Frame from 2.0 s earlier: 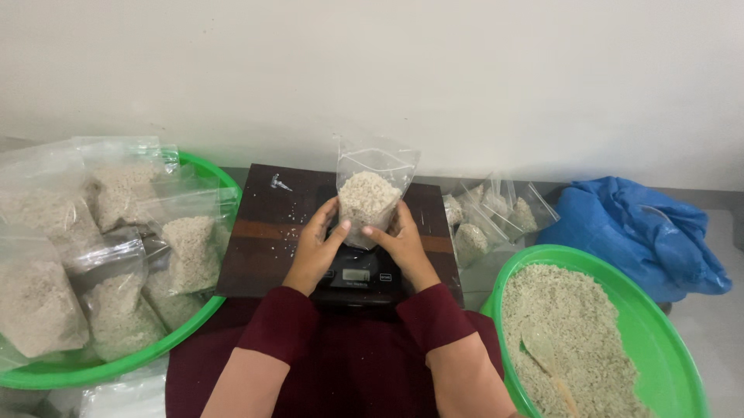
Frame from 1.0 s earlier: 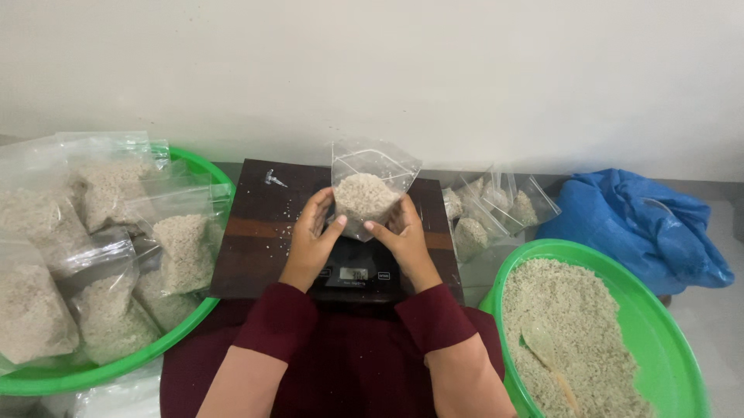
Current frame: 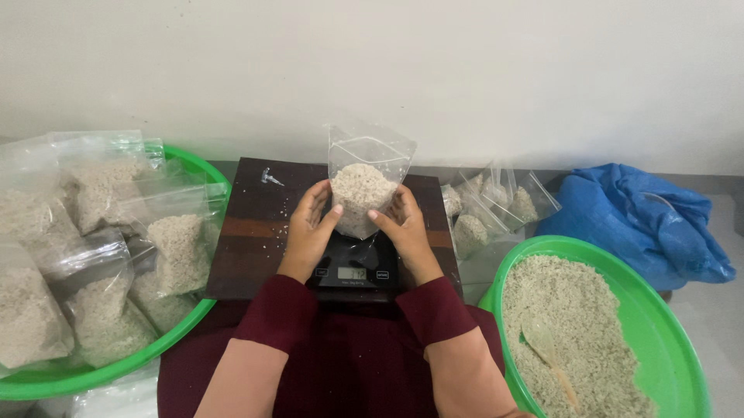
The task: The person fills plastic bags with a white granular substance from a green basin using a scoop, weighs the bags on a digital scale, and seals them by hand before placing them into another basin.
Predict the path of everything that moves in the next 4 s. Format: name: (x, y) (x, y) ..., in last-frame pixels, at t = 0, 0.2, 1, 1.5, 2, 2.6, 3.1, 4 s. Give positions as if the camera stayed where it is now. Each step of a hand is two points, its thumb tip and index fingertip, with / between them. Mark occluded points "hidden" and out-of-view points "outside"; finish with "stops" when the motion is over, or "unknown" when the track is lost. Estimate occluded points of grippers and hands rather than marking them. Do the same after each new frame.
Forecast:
clear zip bag filled with white grains: (365, 186) (365, 186) (364, 187) (502, 234) (543, 295) (538, 289) (534, 288) (531, 287)
left hand: (343, 208)/(329, 178) (338, 205)/(326, 176) (359, 211)/(337, 182) (481, 269)/(479, 212) (506, 283)/(538, 271) (494, 277)/(523, 265) (492, 276)/(518, 266) (489, 284)/(512, 265)
right hand: (366, 212)/(382, 181) (370, 211)/(385, 181) (373, 206)/(380, 182) (506, 256)/(507, 243) (594, 353)/(582, 353) (589, 344)/(581, 345) (582, 343)/(573, 342) (579, 340)/(572, 340)

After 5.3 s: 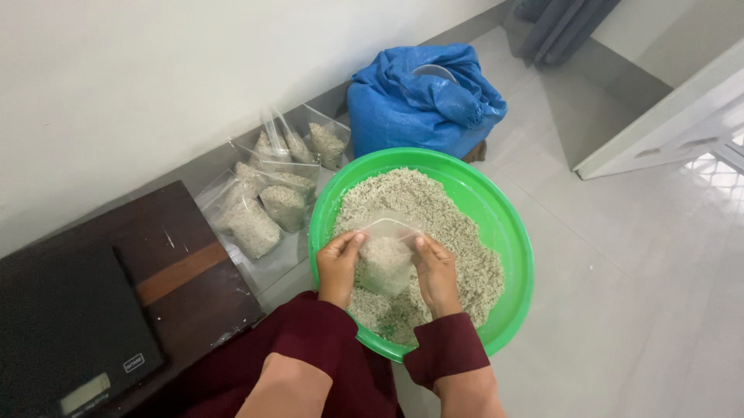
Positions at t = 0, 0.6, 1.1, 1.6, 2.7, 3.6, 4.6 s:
clear zip bag filled with white grains: (385, 255) (384, 237) (254, 207) (62, 287) (65, 279) (55, 279) (81, 380)
left hand: (361, 234)/(363, 231) (357, 224)/(354, 216) (197, 198)/(187, 187) outside outside outside outside
right hand: (418, 238)/(412, 230) (418, 222)/(414, 213) (292, 173)/(288, 163) (70, 233)/(64, 216) (98, 236)/(97, 212) (40, 225)/(38, 201) (90, 308)/(88, 298)

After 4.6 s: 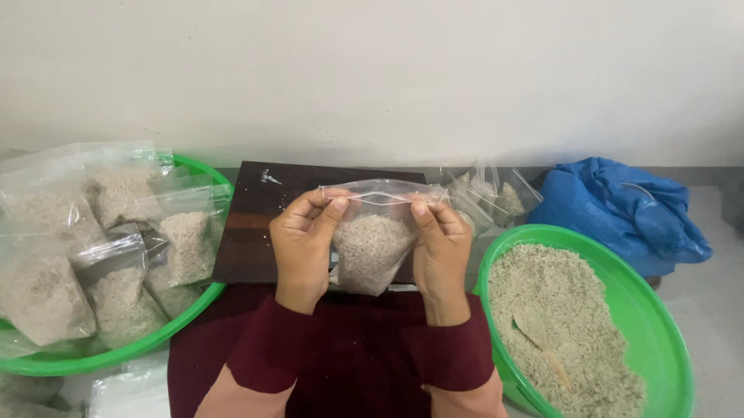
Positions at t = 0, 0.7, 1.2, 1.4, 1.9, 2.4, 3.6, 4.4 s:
clear zip bag filled with white grains: (373, 239) (371, 253) (367, 246) (366, 245) (355, 235) (207, 231) (144, 210) (137, 225)
left hand: (345, 196)/(345, 193) (370, 217)/(370, 211) (371, 210)/(367, 202) (371, 207)/(365, 199) (332, 183)/(347, 187) (119, 183)/(156, 180) (161, 216)/(139, 194) outside
right hand: (418, 202)/(415, 197) (391, 215)/(393, 213) (379, 211)/(385, 206) (378, 208)/(382, 204) (426, 200)/(387, 175) (216, 264)/(229, 211) (181, 217)/(168, 193) outside/(123, 407)

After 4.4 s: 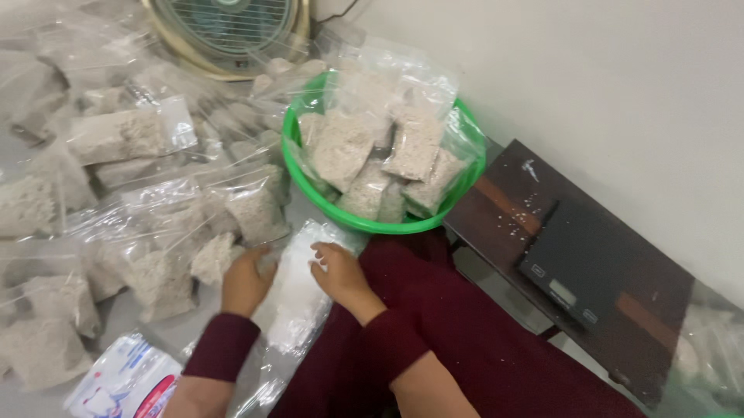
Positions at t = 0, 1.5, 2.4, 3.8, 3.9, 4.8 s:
clear plastic zip bag: (305, 265) (374, 195) (704, 269) (673, 301) (674, 303) (710, 324)
left hand: (276, 263)/(269, 249) (360, 207)/(335, 166) (723, 326)/(720, 285) (658, 320)/(638, 327) (651, 326)/(643, 337) (712, 385)/(707, 278)
right hand: (312, 265)/(311, 249) (420, 190)/(413, 186) (688, 322)/(691, 312) (710, 340)/(719, 325) (719, 346)/(725, 327) outside

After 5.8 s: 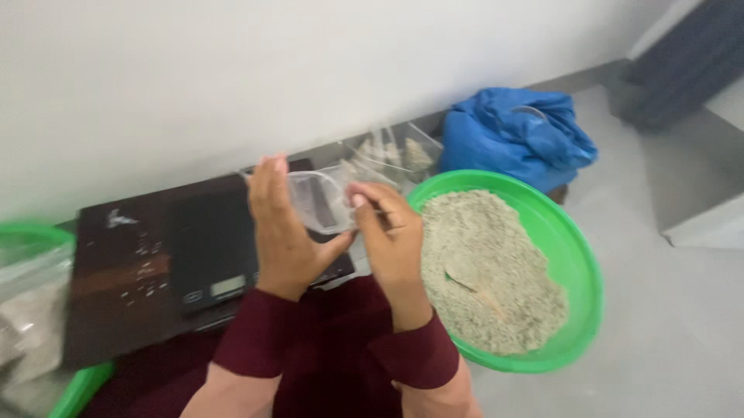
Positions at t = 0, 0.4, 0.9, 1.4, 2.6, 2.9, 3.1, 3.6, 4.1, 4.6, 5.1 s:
clear plastic zip bag: (314, 202) (466, 221) (428, 230) (432, 232) (433, 235) (436, 235) (448, 247) (449, 243) (450, 243) (439, 233) (443, 228)
cream plastic scoop: (470, 281) (470, 281) (460, 275) (456, 274) (444, 282) (462, 241) (492, 231) (487, 228) (486, 228) (479, 271) (462, 258)
left hand: (356, 224)/(282, 163) (491, 245)/(455, 186) (455, 242)/(406, 204) (456, 245)/(415, 206) (453, 249)/(416, 207) (456, 252)/(421, 209) (461, 270)/(439, 220) (466, 266)/(441, 218) (464, 264)/(439, 219) (465, 252)/(419, 206) (462, 243)/(427, 207)
right hand: (356, 197)/(352, 184) (502, 220)/(498, 214) (482, 290)/(482, 295) (479, 282)/(478, 288) (459, 288)/(463, 297) (480, 266)/(475, 269) (510, 254)/(506, 255) (509, 254)/(508, 251) (501, 262)/(503, 256) (498, 284)/(498, 289) (481, 273)/(478, 279)

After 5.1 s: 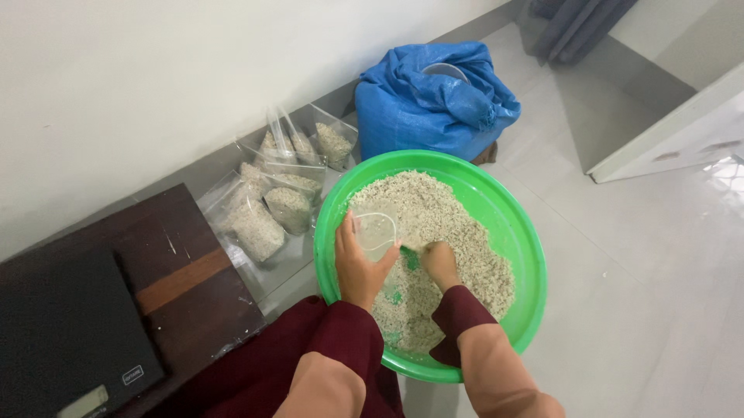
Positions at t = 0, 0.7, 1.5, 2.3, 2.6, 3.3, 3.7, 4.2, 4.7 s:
clear plastic zip bag: (374, 232) (389, 245) (385, 242) (377, 234) (381, 237) (392, 241) stops
cream plastic scoop: (407, 243) (436, 212) (438, 221) (404, 235) (430, 210) (422, 218) (422, 220) (447, 240) (435, 245)
left hand: (398, 245)/(351, 212) (411, 261)/(372, 216) (406, 258)/(365, 216) (398, 249)/(351, 212) (402, 251)/(357, 214) (409, 261)/(372, 217) (408, 261)/(369, 217) stops
right hand: (428, 253)/(426, 261) (465, 249)/(465, 238) (458, 258)/(458, 252) (422, 256)/(421, 263) (448, 242)/(448, 242) (448, 258)/(450, 246) (447, 256)/(448, 244) (463, 267)/(466, 265) (449, 256)/(449, 263)

